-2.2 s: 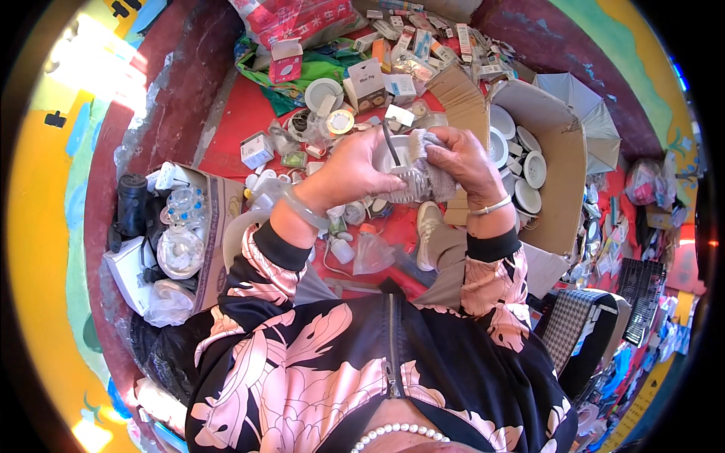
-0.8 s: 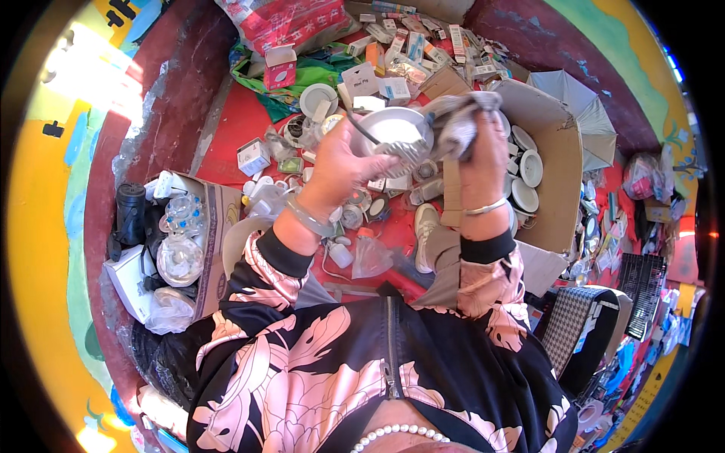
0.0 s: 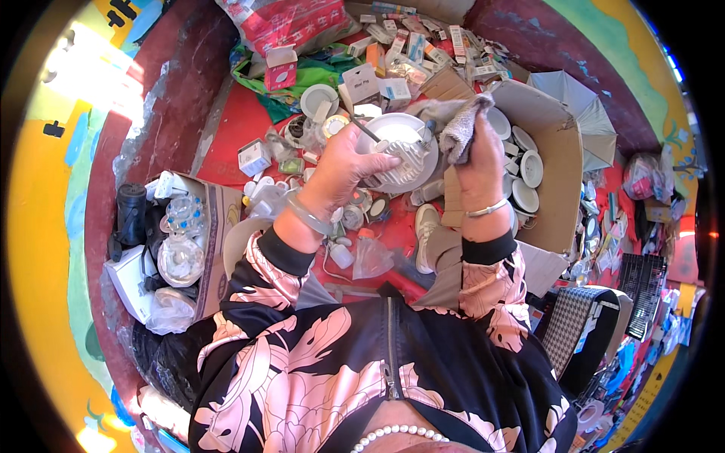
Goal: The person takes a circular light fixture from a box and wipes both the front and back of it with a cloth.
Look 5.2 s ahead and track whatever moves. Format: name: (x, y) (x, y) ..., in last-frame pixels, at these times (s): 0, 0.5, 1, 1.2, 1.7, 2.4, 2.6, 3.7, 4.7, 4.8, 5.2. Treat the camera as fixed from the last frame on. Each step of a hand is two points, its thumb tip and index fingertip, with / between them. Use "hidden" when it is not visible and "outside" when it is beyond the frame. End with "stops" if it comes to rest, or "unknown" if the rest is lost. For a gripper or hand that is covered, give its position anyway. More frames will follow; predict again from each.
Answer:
round white light fixture: (398, 152) (395, 192) (400, 141) (393, 142) (399, 178) (366, 129) (377, 134) (357, 114) (378, 122) (380, 123) (381, 130)
gray-beige cloth: (458, 127) (408, 160) (441, 135) (433, 137) (430, 158) (454, 120) (445, 115) (454, 118) (483, 117) (460, 121) (411, 138)
left hand: (395, 163)/(390, 129) (401, 199)/(405, 162) (382, 148)/(373, 112) (401, 158)/(393, 122) (397, 196)/(408, 158) (352, 113)/(366, 100) (351, 104)/(382, 103) (317, 98)/(348, 86) (335, 99)/(366, 90) (343, 101)/(372, 92) (369, 113)/(385, 104)
right hand: (473, 110)/(456, 108) (402, 160)/(407, 155) (441, 118)/(430, 113) (434, 122)/(424, 117) (420, 152)/(408, 144) (482, 106)/(473, 92) (462, 110)/(461, 87) (508, 109)/(475, 82) (511, 114)/(500, 96) (479, 113)/(477, 91) (413, 133)/(419, 109)

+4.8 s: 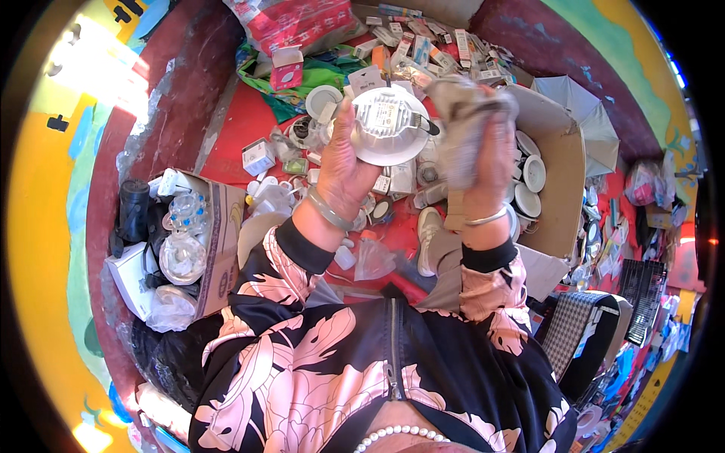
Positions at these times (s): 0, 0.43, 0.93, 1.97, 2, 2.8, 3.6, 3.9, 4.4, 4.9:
round white light fixture: (387, 125) (388, 132) (397, 136) (384, 123) (380, 120) (368, 109) (362, 106) (373, 102) (372, 100) (377, 104)
gray-beige cloth: (467, 125) (417, 140) (432, 144) (492, 143) (495, 142) (401, 148) (385, 156) (395, 132) (386, 143) (384, 155)
left hand: (351, 102)/(379, 94) (377, 115)/(392, 106) (388, 118)/(401, 110) (351, 102)/(372, 90) (348, 101)/(369, 89) (334, 94)/(356, 81) (340, 96)/(357, 84) (372, 108)/(381, 89) (376, 110)/(382, 93) (372, 109)/(380, 97)
right hand: (486, 117)/(483, 95) (420, 136)/(426, 112) (429, 125)/(442, 118) (532, 114)/(520, 107) (534, 116)/(522, 107) (406, 152)/(414, 124) (392, 163)/(397, 138) (401, 145)/(411, 108) (387, 162)/(398, 113) (386, 164)/(393, 120)

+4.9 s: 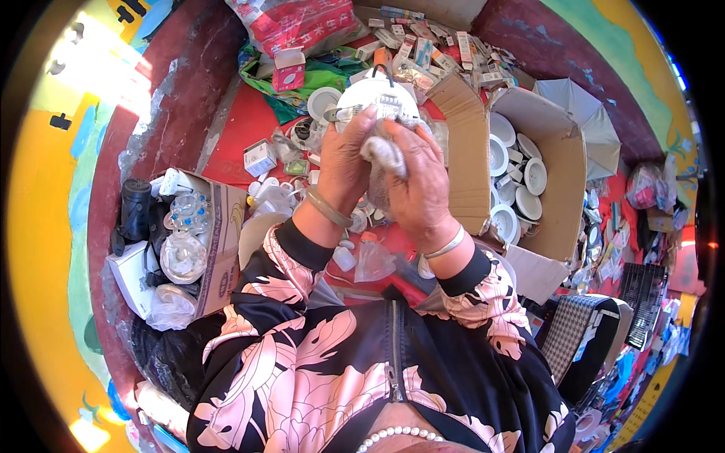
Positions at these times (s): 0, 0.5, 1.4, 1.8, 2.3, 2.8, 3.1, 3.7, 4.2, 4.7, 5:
round white light fixture: (377, 106) (366, 108) (370, 112) (395, 117) (430, 117) (442, 122) (435, 138) (422, 138) (409, 134) (399, 110) (402, 116)
gray-beige cloth: (383, 156) (429, 155) (419, 153) (429, 145) (413, 158) (420, 165) (422, 178) (525, 161) (426, 153) (503, 153) (415, 143)
left hand: (371, 111)/(380, 100) (344, 93)/(362, 83) (331, 93)/(369, 84) (419, 149)/(409, 100) (420, 175)/(429, 136) (422, 174)/(434, 138) (421, 184)/(441, 143) (404, 165)/(424, 108) (399, 168)/(414, 108) (380, 154)/(384, 81) (399, 160)/(400, 96)
right hand: (385, 166)/(392, 122) (458, 131)/(453, 111) (445, 137)/(436, 104) (428, 159)/(430, 103) (414, 158)/(413, 124) (415, 164)/(418, 126) (421, 160)/(436, 140) (561, 143)/(549, 120) (423, 152)/(436, 122) (537, 146)/(522, 115) (404, 144)/(417, 111)

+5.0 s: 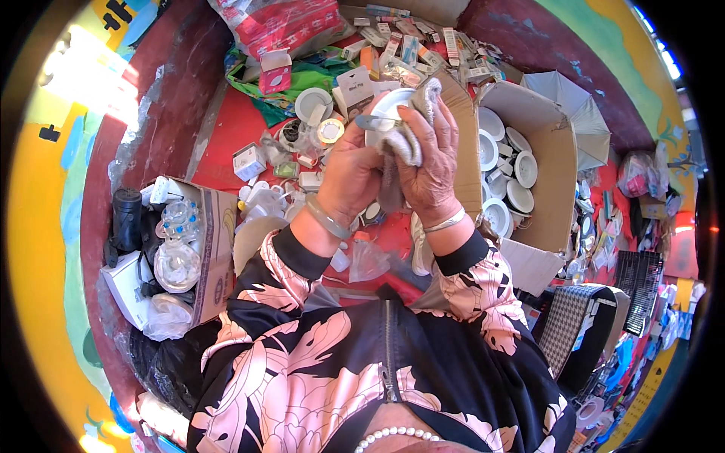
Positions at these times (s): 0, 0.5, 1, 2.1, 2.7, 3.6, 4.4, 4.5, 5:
round white light fixture: (392, 116) (401, 129) (394, 136) (385, 114) (404, 116) (419, 137) (373, 123) (377, 126) (384, 131)
gray-beige cloth: (406, 142) (476, 140) (441, 149) (404, 153) (438, 132) (447, 178) (459, 119) (447, 112) (356, 178)
left hand: (389, 160)/(389, 95) (376, 160)/(383, 94) (372, 159)/(384, 99) (377, 149)/(373, 90) (390, 147)/(407, 112) (401, 123)/(414, 116) (316, 99)/(367, 90) (321, 100)/(372, 91) (367, 124)/(393, 114)
right hand: (394, 143)/(406, 110) (513, 116)/(489, 96) (450, 122)/(441, 97) (411, 132)/(426, 98) (458, 121)/(435, 104) (448, 133)/(433, 118) (487, 110)/(474, 93) (473, 113)/(466, 87) (381, 184)/(366, 171)

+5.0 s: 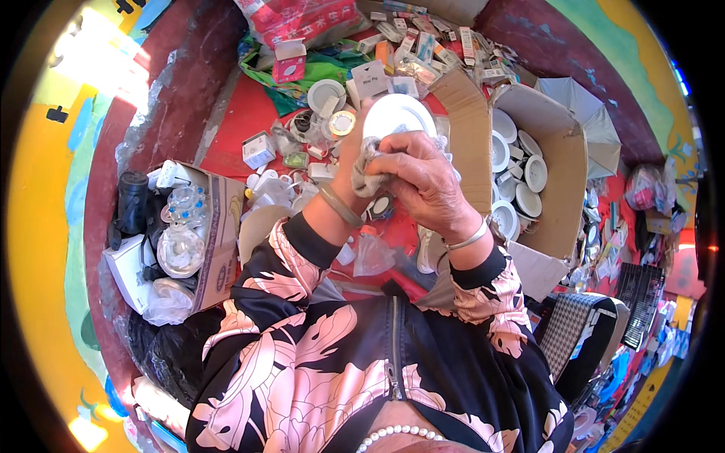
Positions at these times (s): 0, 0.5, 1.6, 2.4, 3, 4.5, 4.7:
round white light fixture: (399, 125) (385, 121) (395, 133) (405, 128) (403, 124) (409, 119) (413, 135)
gray-beige cloth: (369, 170) (384, 165) (420, 150) (386, 177) (426, 172) (467, 137) (457, 136)
left hand: (382, 116)/(408, 108) (393, 128)/(378, 95) (410, 140)/(392, 95) (411, 143)/(400, 100) (370, 100)/(392, 93) (411, 150)/(408, 103) (420, 165)/(421, 121)
right hand: (394, 177)/(380, 163) (407, 171)/(392, 157) (434, 154)/(422, 142) (407, 174)/(391, 167) (416, 133)/(421, 114) (482, 131)/(493, 107) (453, 136)/(461, 118)

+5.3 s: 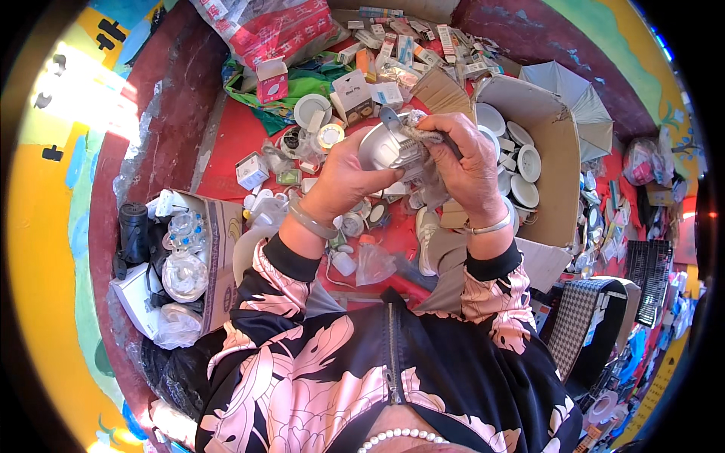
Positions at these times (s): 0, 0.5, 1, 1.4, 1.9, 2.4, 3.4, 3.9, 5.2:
round white light fixture: (392, 147) (362, 115) (391, 142) (391, 143) (386, 118) (370, 121) (356, 113) (352, 126) (351, 117)
gray-beige cloth: (429, 153) (442, 143) (429, 140) (436, 149) (378, 147) (433, 154) (442, 163) (403, 128) (359, 148)
left hand: (400, 172)/(395, 130) (351, 133)/(351, 96) (396, 165)/(394, 122) (396, 156)/(395, 118) (399, 160)/(381, 120) (354, 111)/(367, 99) (322, 110)/(342, 96) (328, 121)/(345, 107) (328, 121)/(346, 106)
right hand: (432, 143)/(427, 125) (471, 117)/(471, 90) (430, 138)/(423, 120) (439, 145)/(432, 127) (397, 163)/(379, 143) (454, 121)/(451, 103) (465, 123)/(461, 105) (420, 126)/(425, 97) (378, 165)/(357, 147)

